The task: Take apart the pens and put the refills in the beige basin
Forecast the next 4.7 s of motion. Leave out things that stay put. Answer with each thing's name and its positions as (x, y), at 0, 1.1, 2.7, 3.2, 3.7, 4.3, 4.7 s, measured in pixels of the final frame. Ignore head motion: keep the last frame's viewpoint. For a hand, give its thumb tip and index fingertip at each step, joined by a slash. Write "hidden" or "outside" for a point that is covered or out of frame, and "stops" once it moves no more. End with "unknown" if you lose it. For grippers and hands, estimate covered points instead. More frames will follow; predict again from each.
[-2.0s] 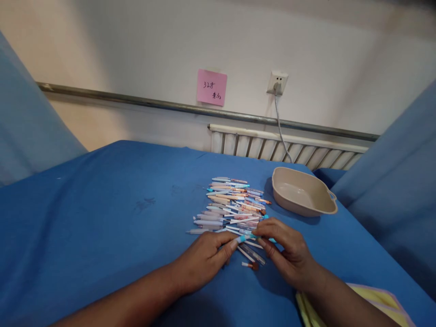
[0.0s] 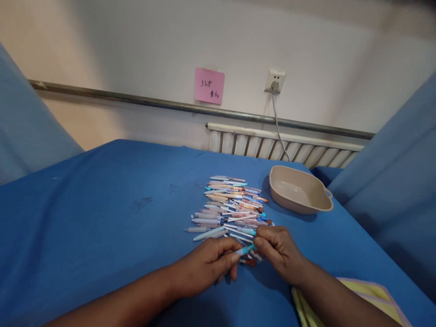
pen with turquoise top: (235, 254) (225, 262) (301, 166) (290, 184) (292, 189) (295, 196) (295, 196)
left hand: (245, 255)/(252, 264) (242, 247)/(246, 259) (311, 165)/(303, 168) (296, 186)/(293, 183) unknown
right hand: (254, 241)/(262, 259) (259, 236)/(246, 235) (242, 229)/(236, 228) (238, 230)/(234, 228) (238, 231)/(234, 230) (248, 218)/(244, 226) (258, 212)/(254, 221)

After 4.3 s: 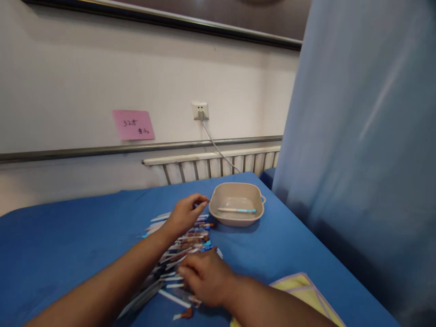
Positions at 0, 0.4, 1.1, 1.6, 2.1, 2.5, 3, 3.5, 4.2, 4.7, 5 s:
white pen refill: (175, 299) (175, 299) (175, 299) (176, 308) (181, 303) (190, 294) (179, 296) (177, 295) (175, 299) (168, 308) (165, 316)
light blue pen barrel: (152, 304) (152, 304) (160, 300) (161, 301) (155, 307) (149, 314) (140, 324) stops
left hand: (208, 202)/(210, 202) (121, 294)/(129, 286) outside/(147, 326) (142, 325)/(150, 321) (145, 326)/(153, 325) outside (146, 304)/(146, 312) (143, 309)/(144, 309) (141, 313)/(144, 311) (144, 324)/(146, 319) outside/(142, 323)
right hand: (182, 272)/(180, 282) (193, 259)/(194, 269) (181, 294)/(185, 304) (182, 319)/(182, 321) (184, 304)/(186, 306) (193, 297)/(192, 296) (180, 289)/(181, 296) (177, 297)/(178, 305) (177, 298)/(176, 307) (168, 313)/(163, 319) outside

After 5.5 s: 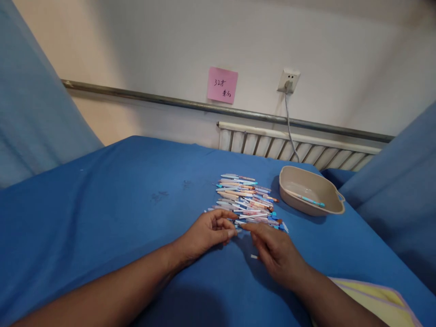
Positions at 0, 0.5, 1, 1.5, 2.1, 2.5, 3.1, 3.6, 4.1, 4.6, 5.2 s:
pale grey pen: hidden hidden hidden (224, 224) (227, 224) (230, 226) (231, 230) (233, 229) (233, 224) stops
left hand: (238, 233)/(237, 220) (231, 238)/(231, 233) (233, 239)/(234, 240) (229, 224)/(229, 226) (228, 224)/(231, 225) (229, 227)/(233, 228) (230, 232)/(234, 232) (232, 232)/(237, 231) (232, 227)/(237, 227) stops
right hand: (257, 240)/(241, 228) (259, 228)/(248, 221) (259, 228)/(248, 220) (258, 231)/(247, 223) (257, 234)/(244, 227) (258, 236)/(242, 229) (256, 239)/(244, 236) (257, 239)/(247, 237) (255, 235)/(244, 231) (258, 231)/(247, 226) (258, 233)/(246, 228)

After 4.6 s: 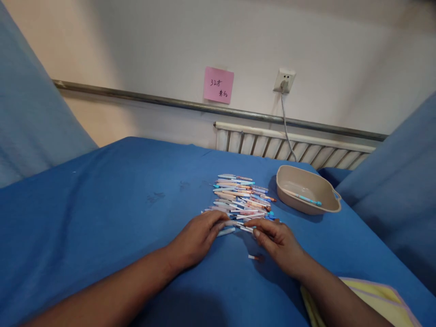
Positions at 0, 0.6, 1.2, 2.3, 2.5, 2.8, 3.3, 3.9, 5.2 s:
pale grey pen: (230, 223) (229, 225) (229, 227) hidden hidden (227, 230) (229, 232) (217, 231) (232, 240)
white pen refill: (249, 230) (249, 231) (249, 232) (253, 258) (253, 264) (235, 220) (237, 225) (226, 211) hidden
left hand: (226, 224)/(232, 224) (227, 226)/(233, 226) (227, 229)/(233, 227) (255, 280)/(260, 291) (253, 263)/(251, 279) (233, 221)/(234, 232) (239, 227)/(233, 237) (227, 215)/(227, 221) (232, 245)/(238, 240)
right hand: (255, 232)/(244, 227) (255, 233)/(243, 229) (254, 234)/(242, 232) (237, 276)/(223, 252) (259, 245)/(240, 235) (276, 207)/(272, 211) (272, 238)/(270, 240) (261, 231)/(253, 228) (254, 236)/(251, 240)

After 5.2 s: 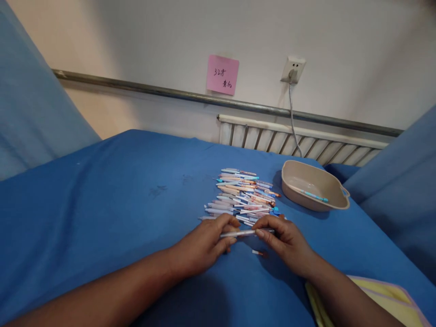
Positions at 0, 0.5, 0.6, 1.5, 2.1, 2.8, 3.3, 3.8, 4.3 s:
pale grey pen: (235, 234) (241, 239) (241, 239) (240, 239) (239, 240) (238, 243) (237, 240) (237, 240) (242, 220)
left hand: (235, 240)/(241, 234) (243, 244)/(240, 247) (243, 244)/(240, 247) (240, 244)/(239, 247) (241, 245)/(238, 247) (240, 249)/(240, 251) (241, 245)/(238, 251) (241, 244)/(238, 252) (236, 222)/(233, 225)
right hand: (258, 231)/(255, 235) (255, 244)/(249, 243) (255, 245)/(249, 244) (250, 248)/(246, 239) (248, 250)/(247, 244) (247, 247)/(246, 250) (247, 245)/(246, 248) (246, 247)/(245, 248) (275, 207)/(259, 214)

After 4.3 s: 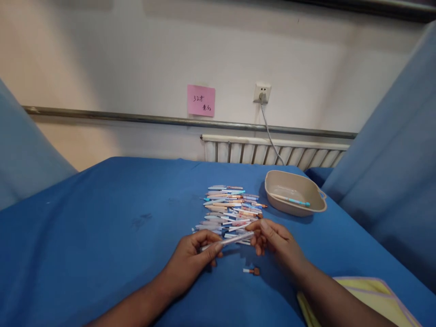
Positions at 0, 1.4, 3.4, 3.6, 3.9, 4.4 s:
pale grey pen: (230, 241) (224, 255) (284, 190) (288, 195) stops
left hand: (225, 244)/(223, 248) (228, 262)/(226, 254) unknown
right hand: (260, 222)/(248, 231) (241, 248)/(244, 255) (279, 189)/(279, 188) (280, 182)/(280, 180) (264, 192)/(260, 193) (260, 230)/(258, 232)

